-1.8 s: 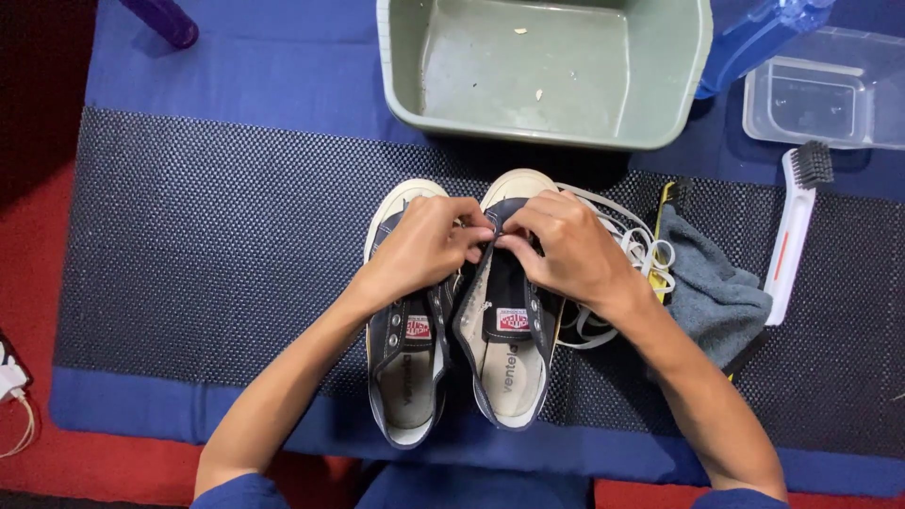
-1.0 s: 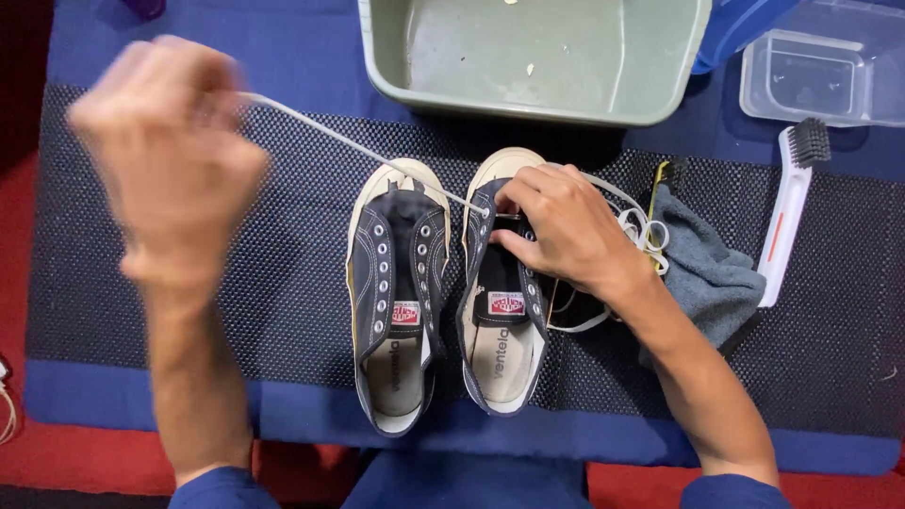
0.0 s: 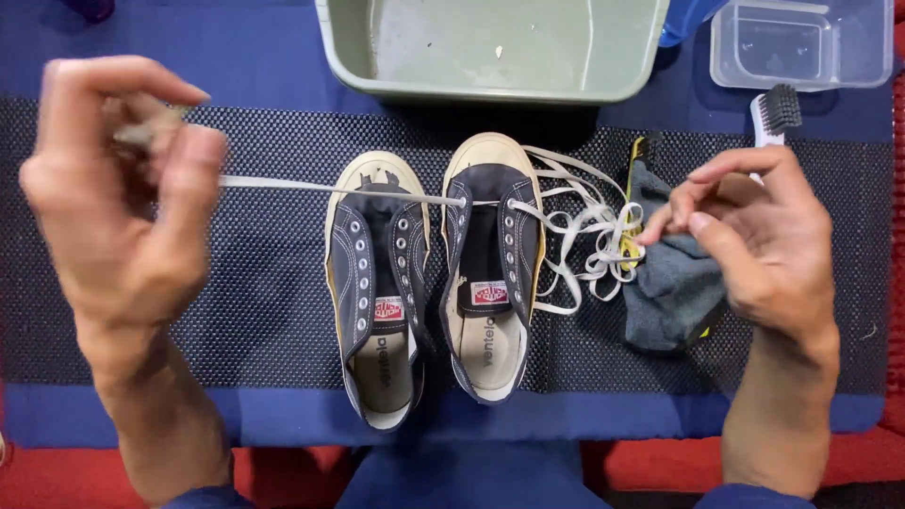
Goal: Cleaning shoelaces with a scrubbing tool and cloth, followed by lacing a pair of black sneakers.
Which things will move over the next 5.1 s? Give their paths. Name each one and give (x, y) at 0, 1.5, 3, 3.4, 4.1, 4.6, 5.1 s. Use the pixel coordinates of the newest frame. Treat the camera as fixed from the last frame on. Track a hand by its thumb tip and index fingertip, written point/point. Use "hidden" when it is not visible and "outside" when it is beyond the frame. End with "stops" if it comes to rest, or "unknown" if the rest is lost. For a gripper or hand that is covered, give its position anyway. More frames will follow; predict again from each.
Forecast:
white shoelace: (484, 204) (482, 205) hidden (487, 124) (521, 199) (447, 126) (429, 128)
left hand: (207, 120)/(185, 102) (341, 128)/(329, 143) (601, 81)/(653, 70) (572, 72)/(591, 84) (501, 205)/(481, 207) (383, 77)/(382, 128) unknown
right hand: (688, 216)/(702, 183) (727, 191)/(713, 188) (519, 259)/(536, 245) (483, 164)/(488, 182) (505, 202)/(508, 207) (458, 217)/(461, 213) (468, 229)/(461, 207)

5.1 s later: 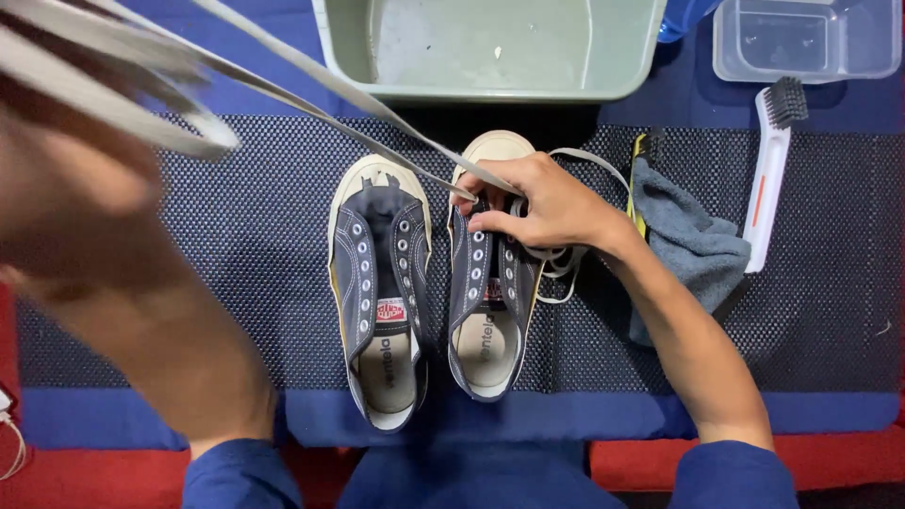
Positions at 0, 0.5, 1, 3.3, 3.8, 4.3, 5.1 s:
white shoelace: (423, 128) (409, 130) (431, 142) (498, 201) stops
right hand: (466, 227)/(458, 206) (556, 268)/(557, 242) (557, 259)/(568, 225) (840, 209)/(818, 193) unknown

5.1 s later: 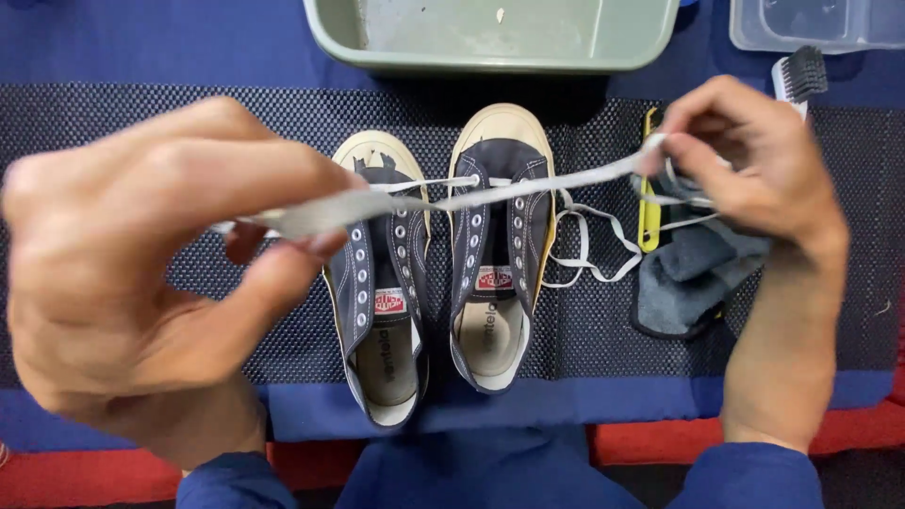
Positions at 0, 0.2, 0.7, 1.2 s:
white shoelace: (509, 191) (532, 210) (568, 165) (605, 193)
left hand: (362, 246)/(364, 228) (409, 219)/(406, 197) (517, 226)/(525, 198) (501, 207)/(501, 188)
right hand: (661, 138)/(665, 138) (772, 79)/(780, 78) (602, 209)/(596, 156) (714, 200)/(716, 189)

